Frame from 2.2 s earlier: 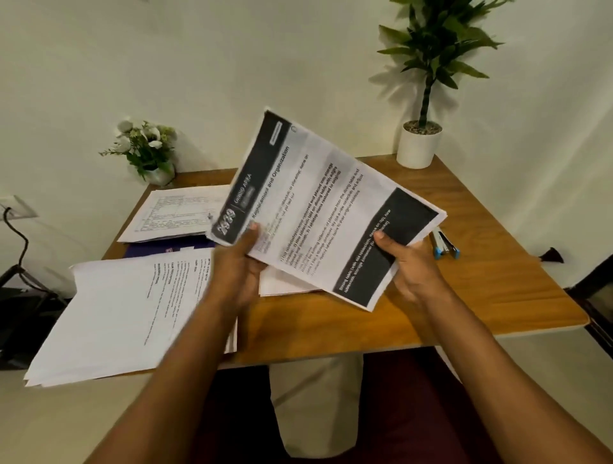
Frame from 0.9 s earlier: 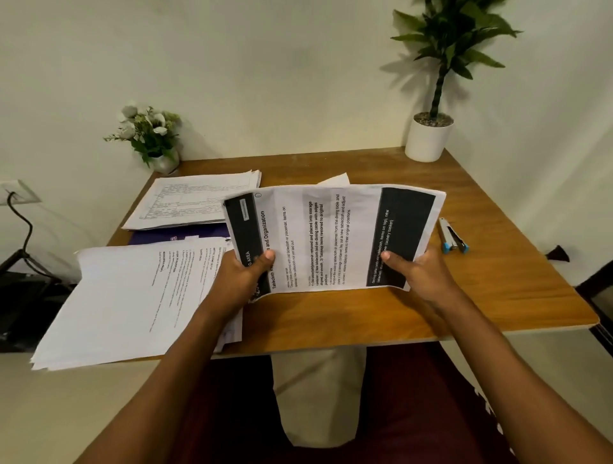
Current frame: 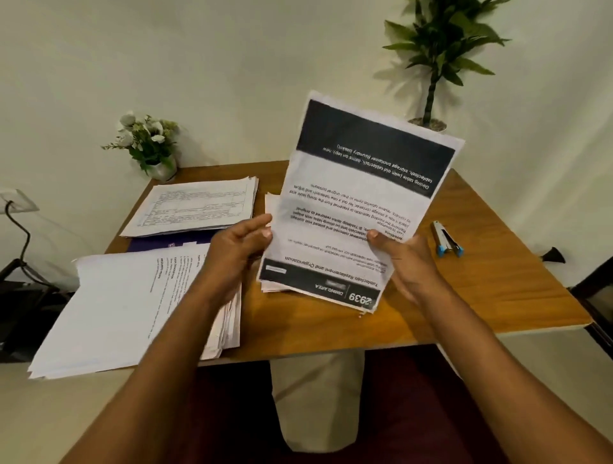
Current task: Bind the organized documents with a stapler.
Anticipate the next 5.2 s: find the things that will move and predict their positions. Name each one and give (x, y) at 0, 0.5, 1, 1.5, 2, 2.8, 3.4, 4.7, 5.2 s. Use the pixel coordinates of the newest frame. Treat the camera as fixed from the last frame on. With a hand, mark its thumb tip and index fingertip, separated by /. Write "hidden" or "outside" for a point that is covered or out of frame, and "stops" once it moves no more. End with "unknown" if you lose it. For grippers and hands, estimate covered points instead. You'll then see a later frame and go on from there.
paper stack with black-banded cover: (349, 212) (333, 224) (332, 224) (286, 191) (335, 220) (335, 248) (323, 217) (329, 230) (337, 269)
left hand: (267, 230)/(269, 217) (298, 224)/(292, 218) (296, 242)/(287, 232) (286, 238)/(273, 222) (252, 232)/(247, 219) (262, 252)/(262, 245) (273, 247)/(267, 251) (294, 244)/(291, 234) (288, 226)/(293, 233)
right hand: (367, 234)/(367, 216) (357, 235)/(358, 230) (353, 245)/(357, 230) (358, 259)/(356, 245) (378, 248)/(386, 223) (389, 253)/(393, 236) (390, 249)/(392, 234) (357, 247)/(356, 243) (364, 279)/(360, 271)

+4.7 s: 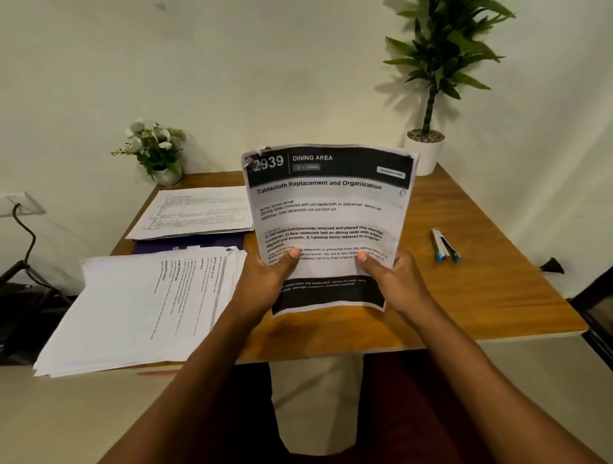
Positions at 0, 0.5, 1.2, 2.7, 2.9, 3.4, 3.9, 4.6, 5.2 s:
paper stack with black-banded cover: (329, 234) (337, 273) (334, 293) (337, 298) (337, 297) (339, 292) (317, 251) (312, 237) (306, 241)
white paper stack with gray header stripe: (140, 306) (140, 306) (140, 306) (140, 306) (140, 306) (140, 306) (140, 306) (140, 306) (154, 310)
small blue and silver stapler: (443, 246) (443, 246) (430, 242) (316, 217) (314, 217) (378, 211) hidden hidden (408, 241)
left hand: (296, 247)/(293, 238) (290, 231)/(295, 238) (291, 252)/(294, 260) (294, 253)/(296, 263) (294, 254)/(298, 265) (292, 252)/(295, 261) (274, 219)/(280, 226) (260, 225)/(264, 218) (206, 281)/(209, 250)
right hand: (357, 251)/(356, 247) (363, 283)/(360, 275) (423, 252)/(437, 256) (314, 220)/(309, 215) (311, 221)/(308, 216) (379, 209)/(379, 208) (390, 242)/(388, 235) (388, 240)/(382, 236) (275, 281)/(257, 277)

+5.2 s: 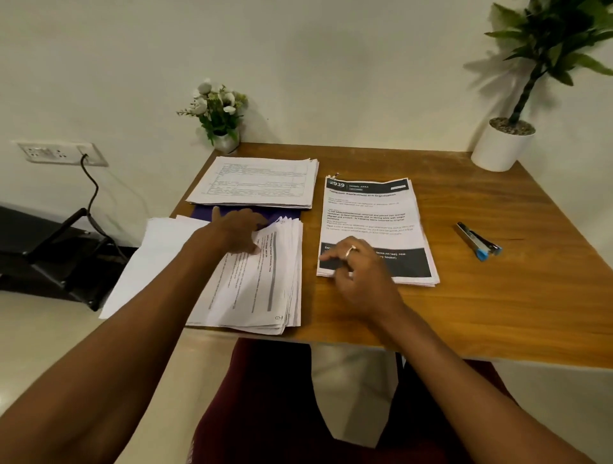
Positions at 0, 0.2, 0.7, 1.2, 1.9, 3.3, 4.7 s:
white paper stack with gray header stripe: (216, 276) (218, 280) (218, 283) (362, 227) (504, 192) (438, 220) (490, 214)
left hand: (261, 254)/(264, 223) (258, 255)/(257, 229) (257, 252)/(254, 229) (298, 157)/(308, 161) (360, 202)/(350, 192) (338, 256)/(332, 246) (363, 231)/(352, 220)
right hand: (338, 265)/(320, 259) (295, 284)/(304, 264) (290, 288)/(298, 270) (376, 206)/(381, 186) (440, 206)/(453, 194) (445, 246)/(439, 240) (440, 239)/(448, 224)

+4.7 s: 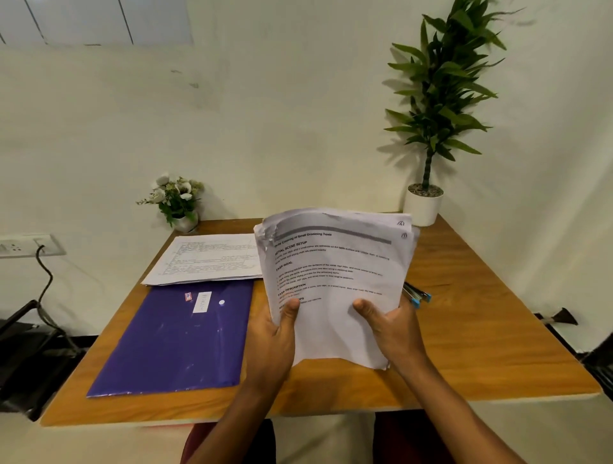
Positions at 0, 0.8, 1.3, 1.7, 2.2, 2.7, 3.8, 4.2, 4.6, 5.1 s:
white paper stack with gray header stripe: (335, 289) (325, 283) (338, 303) (334, 321) (336, 322) (311, 282) (326, 293) (330, 278) (329, 279) (311, 266)
left hand: (292, 299)/(286, 289) (264, 297)/(257, 279) (266, 285)/(270, 282) (276, 309)/(278, 302) (274, 315)/(277, 315) (263, 305)/(266, 302) (289, 280)/(283, 269) (283, 269)/(284, 265) (290, 283)/(285, 276) (284, 293)/(282, 288)
right hand: (357, 298)/(366, 283) (377, 296)/(378, 275) (395, 293)/(407, 267) (387, 305)/(396, 280) (380, 320)/(400, 293) (390, 307)/(391, 293) (366, 278)/(367, 271) (369, 275)/(374, 268) (356, 299)/(360, 293) (363, 303)/(367, 290)

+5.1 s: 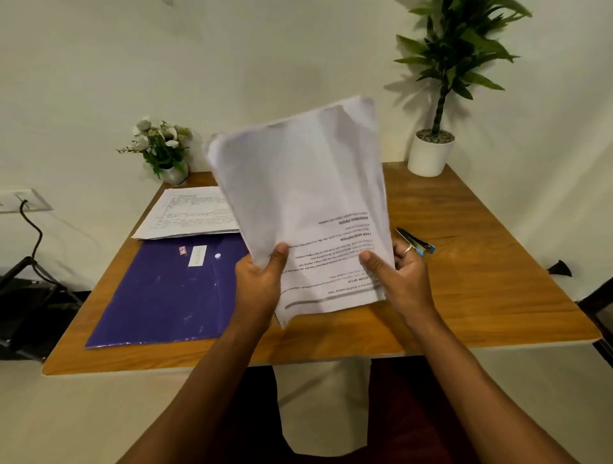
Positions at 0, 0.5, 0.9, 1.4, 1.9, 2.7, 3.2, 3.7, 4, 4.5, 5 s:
white paper stack with gray header stripe: (311, 215) (326, 235) (330, 251) (333, 263) (323, 256) (350, 226) (351, 237) (339, 227) (338, 237) (337, 227) (333, 233)
left hand: (282, 244)/(280, 239) (260, 237)/(247, 222) (268, 234)/(269, 223) (274, 255)/(266, 239) (267, 264)/(260, 259) (262, 258)/(252, 242) (329, 224)/(325, 206) (292, 232)/(298, 222) (300, 245)/(294, 236) (296, 259)/(291, 246) (289, 266)/(290, 254)
right hand: (367, 253)/(371, 241) (378, 255)/(383, 233) (380, 255)/(384, 233) (388, 261)/(391, 245) (386, 277)/(387, 264) (377, 245)/(381, 231) (375, 234)/(376, 235) (372, 232)/(373, 225) (368, 253)/(373, 245) (369, 263)/(374, 253) (361, 267)/(365, 263)

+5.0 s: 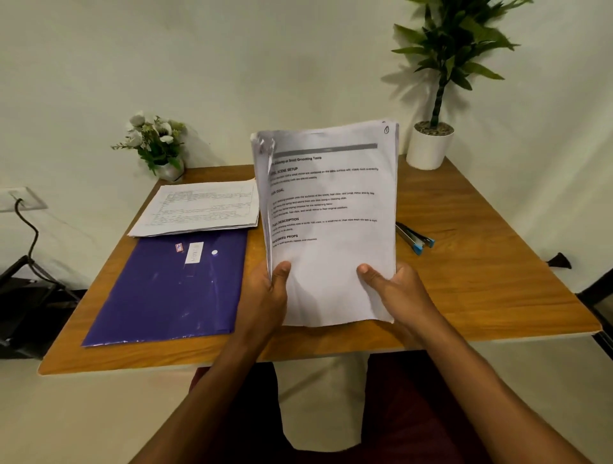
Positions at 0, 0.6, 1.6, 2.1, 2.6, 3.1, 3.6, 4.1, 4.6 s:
white paper stack with gray header stripe: (330, 228) (336, 315) (340, 325) (340, 326) (341, 326) (342, 325) (339, 327) (339, 328) (337, 323)
small blue and silver stapler: (414, 237) (414, 237) (393, 220) (333, 217) (325, 223) (318, 224) (313, 230) (311, 232) (399, 233)
left hand: (287, 262)/(287, 249) (294, 257)/(298, 260) stops
right hand: (360, 261)/(363, 258) (362, 297)/(360, 279) (391, 220)/(389, 223) (339, 219)/(336, 210) (328, 224)/(329, 214) (322, 224)/(315, 215) (316, 232)/(310, 222) (311, 233)/(311, 225) (395, 231)/(400, 232)

